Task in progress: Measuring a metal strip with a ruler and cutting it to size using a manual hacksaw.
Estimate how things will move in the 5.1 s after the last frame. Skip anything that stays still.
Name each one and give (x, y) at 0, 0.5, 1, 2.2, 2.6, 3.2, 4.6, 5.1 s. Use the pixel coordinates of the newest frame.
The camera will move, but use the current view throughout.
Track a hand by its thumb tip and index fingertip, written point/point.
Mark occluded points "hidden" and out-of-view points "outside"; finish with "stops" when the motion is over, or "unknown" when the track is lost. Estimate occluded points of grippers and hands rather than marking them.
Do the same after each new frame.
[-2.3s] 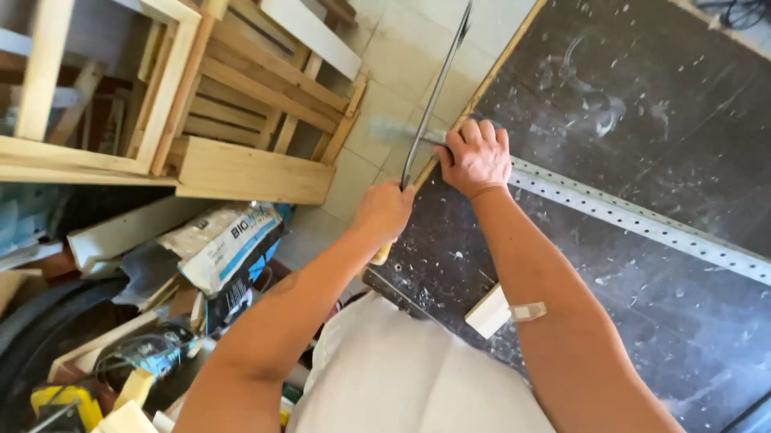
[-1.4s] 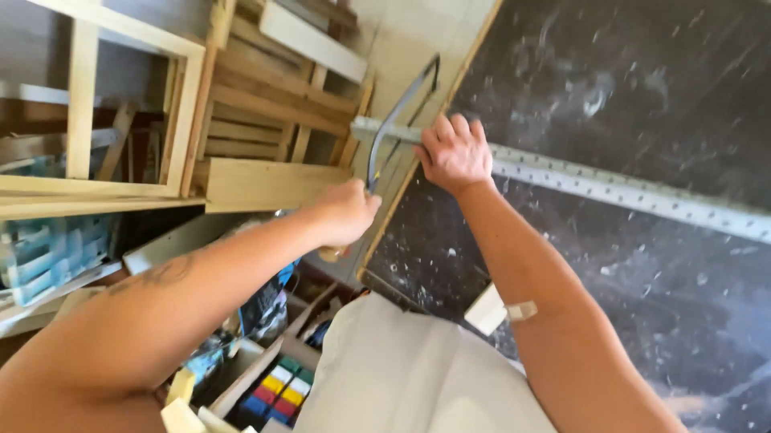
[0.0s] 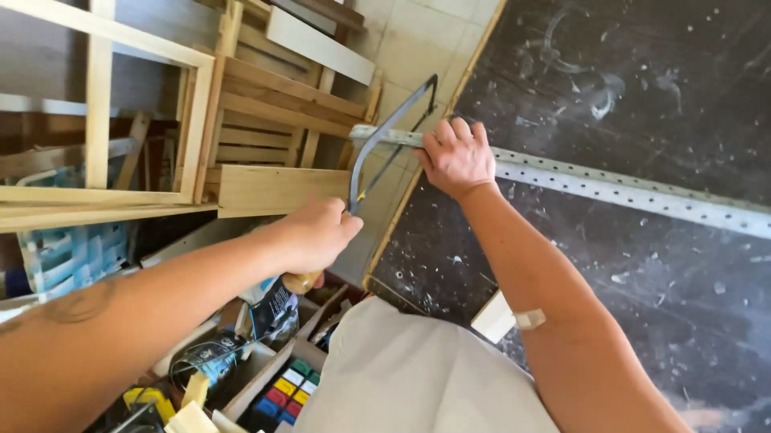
hacksaw with wooden handle: (376, 156) (400, 132) (408, 115) (398, 130) (397, 130) stops
left hand: (364, 225)/(343, 235) (400, 173)/(383, 179) (414, 167)/(392, 179) (396, 179)/(379, 185) (389, 184)/(370, 196) (387, 199)/(368, 198) (394, 205)/(378, 207) (396, 206)/(376, 204)
right hand: (418, 154)/(434, 148) (421, 153)/(434, 151) (422, 152)/(434, 148) (420, 151)/(433, 148) (413, 154)/(432, 148) (432, 140)/(451, 133) (439, 143)/(446, 142) (438, 144)/(445, 141)

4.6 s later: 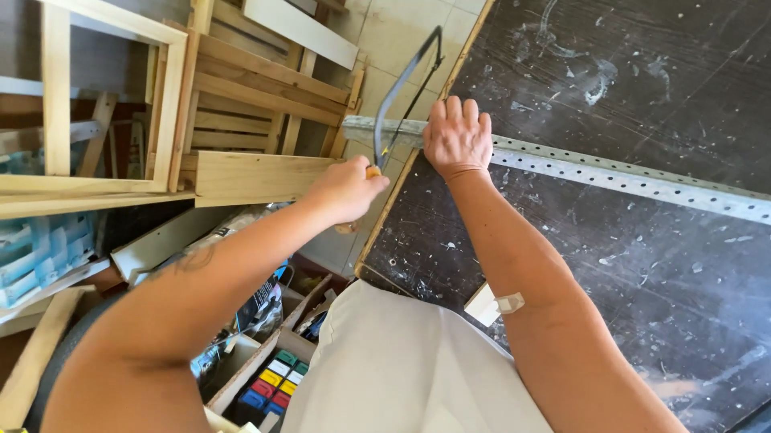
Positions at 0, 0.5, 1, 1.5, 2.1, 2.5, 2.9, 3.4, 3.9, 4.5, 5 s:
hacksaw with wooden handle: (394, 114) (399, 116) (397, 110) (398, 127) (402, 111) (397, 120) (374, 141) (385, 141) (387, 135) (371, 143) (393, 115)
perforated metal angle strip: (560, 165) (562, 167) (564, 162) (559, 170) (557, 156) (567, 175) (573, 179) (579, 190) (572, 177) (563, 168) (565, 165)
left hand: (392, 190)/(373, 192) (394, 191)/(373, 189) (380, 202)/(360, 207) (389, 226)/(368, 224) (396, 199)/(375, 198) (405, 197)/(389, 194) (384, 195)/(369, 184) (396, 198)/(386, 188) (394, 206)/(381, 196) (375, 226)/(357, 224) (384, 199)/(371, 196)
right hand: (434, 127)/(441, 126) (433, 129)/(440, 125) (433, 128)/(439, 124) (433, 129)/(439, 126) (434, 129)/(440, 124) (436, 128)/(441, 121) (415, 149)/(432, 139) (432, 118)/(452, 113) (436, 123)/(443, 125) (437, 121)/(442, 121) (433, 122)/(439, 118)

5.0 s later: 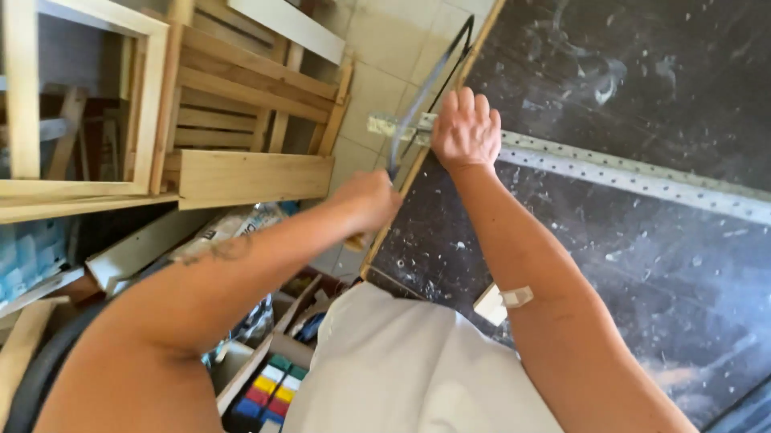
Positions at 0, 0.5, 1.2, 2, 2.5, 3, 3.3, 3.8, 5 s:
hacksaw with wooden handle: (416, 114) (419, 115) (425, 105) (415, 113) (425, 78) (506, 55) (606, 54) (605, 93) (605, 93)
perforated metal angle strip: (573, 162) (571, 163) (578, 161) (574, 160) (595, 171) (605, 177) (587, 169) (556, 156) (569, 165)
left hand: (399, 200)/(382, 197) (407, 192)/(390, 187) (421, 173)/(400, 168) (411, 174)/(393, 176) (420, 168)/(401, 169) (413, 91)/(413, 65) (464, 36)/(474, 43) (460, 56)/(432, 37) (413, 153)/(406, 159)

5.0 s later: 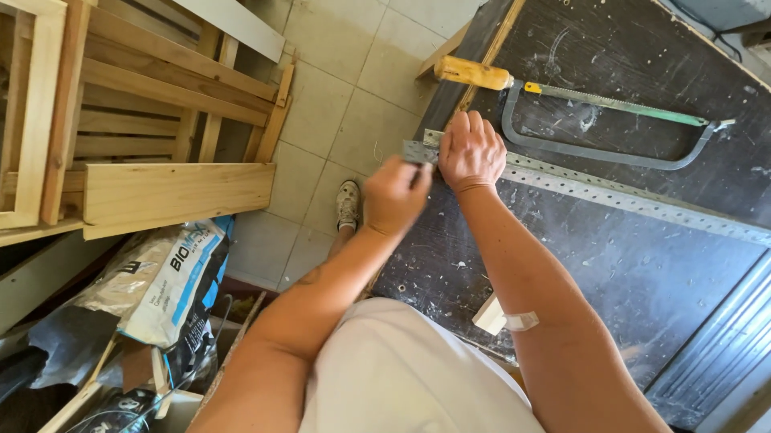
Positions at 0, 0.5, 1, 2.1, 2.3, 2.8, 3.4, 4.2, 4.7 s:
perforated metal angle strip: (584, 188) (592, 191) (583, 183) (583, 181) (584, 182) (587, 187) (575, 179) (570, 179) (572, 185)
left hand: (426, 172)/(419, 179) (419, 130)/(421, 136) (425, 170)/(422, 184) (422, 162)/(409, 170) (426, 173)/(428, 182) (414, 137)/(413, 139) (386, 127)/(381, 138) (378, 149)/(378, 160) (451, 194)/(437, 208)

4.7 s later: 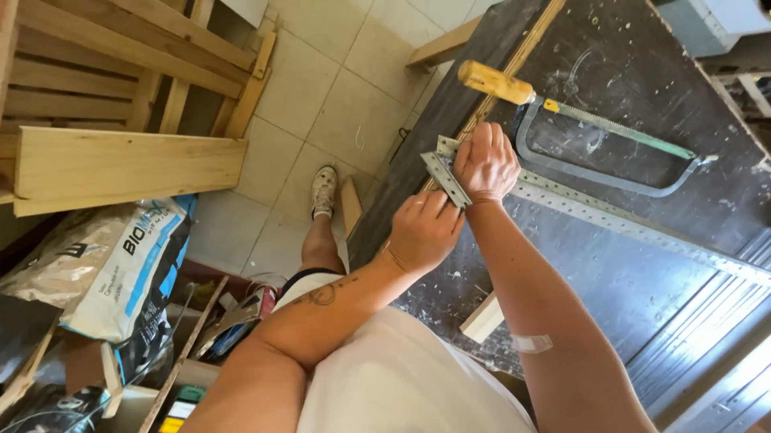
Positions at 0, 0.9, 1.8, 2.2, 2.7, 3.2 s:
perforated metal angle strip: (588, 208) (593, 202) (589, 200) (669, 241) (702, 257) (713, 252)
left hand: (464, 204)/(449, 217) (424, 166)/(416, 180) (438, 156)/(427, 163) (338, 214)/(331, 210) unknown
right hand: (470, 135)/(476, 145) (469, 135)/(475, 146) (471, 131)/(476, 143) (479, 131)/(483, 141) (490, 140)/(499, 151) (515, 162)/(514, 174)

